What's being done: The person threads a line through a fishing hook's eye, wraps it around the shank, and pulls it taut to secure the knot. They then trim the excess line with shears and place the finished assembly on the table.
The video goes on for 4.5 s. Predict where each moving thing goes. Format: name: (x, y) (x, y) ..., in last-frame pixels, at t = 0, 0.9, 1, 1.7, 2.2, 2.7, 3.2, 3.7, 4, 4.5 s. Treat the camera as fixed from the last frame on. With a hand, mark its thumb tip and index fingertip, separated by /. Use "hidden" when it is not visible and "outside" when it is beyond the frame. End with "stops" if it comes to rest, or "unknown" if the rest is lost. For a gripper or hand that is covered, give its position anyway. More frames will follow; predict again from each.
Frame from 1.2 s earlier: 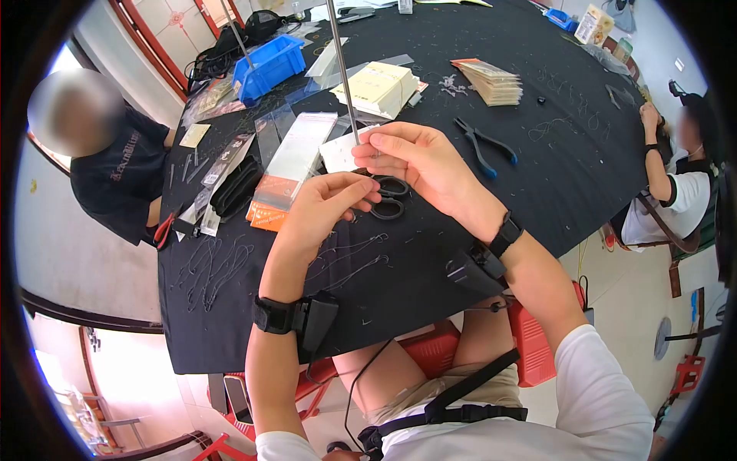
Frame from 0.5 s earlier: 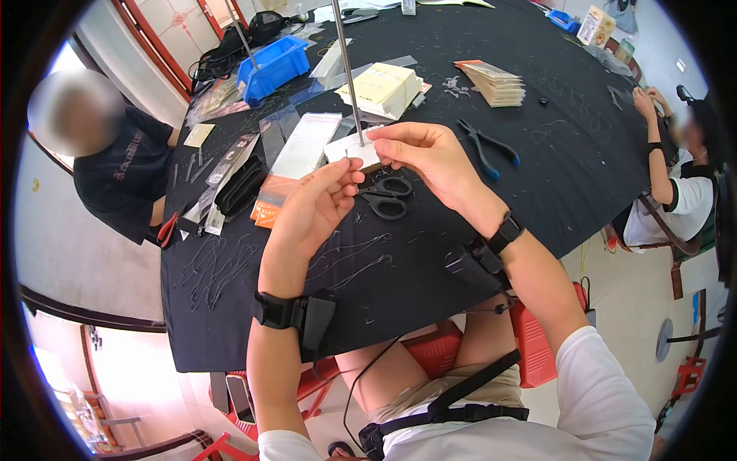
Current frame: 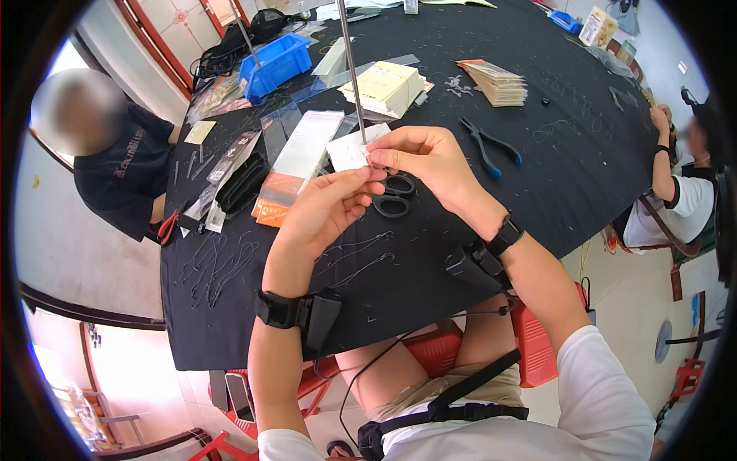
left hand: (361, 170)/(378, 173) (362, 167)/(370, 173) (364, 169)/(373, 175) (360, 163)/(368, 169) stops
right hand: (380, 156)/(372, 147) (379, 160)/(372, 159) (378, 161)/(371, 160) (379, 163)/(374, 160) (382, 157)/(374, 155) (381, 158)/(373, 155) (378, 167)/(371, 161) (380, 161)/(371, 156) (379, 164)/(372, 159) (377, 167)/(375, 165)

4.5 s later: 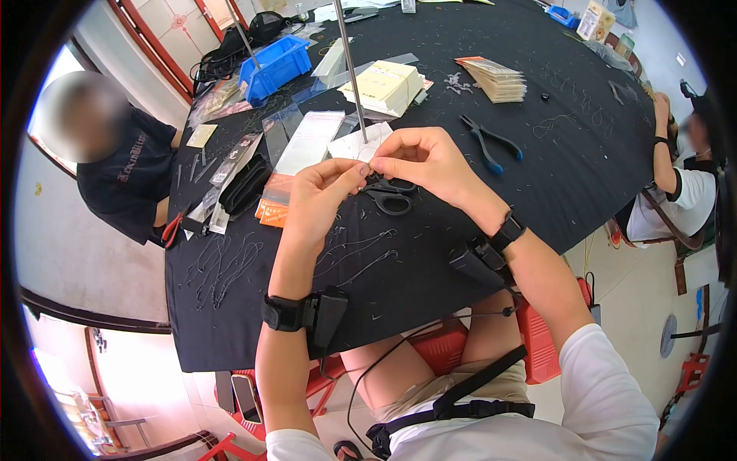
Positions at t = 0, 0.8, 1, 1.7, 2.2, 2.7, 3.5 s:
left hand: (361, 169)/(368, 169) (359, 166)/(366, 171) (360, 165)/(367, 169) (356, 166)/(366, 169) (351, 160)/(362, 164) (353, 162)/(363, 163) (349, 161)/(355, 159)

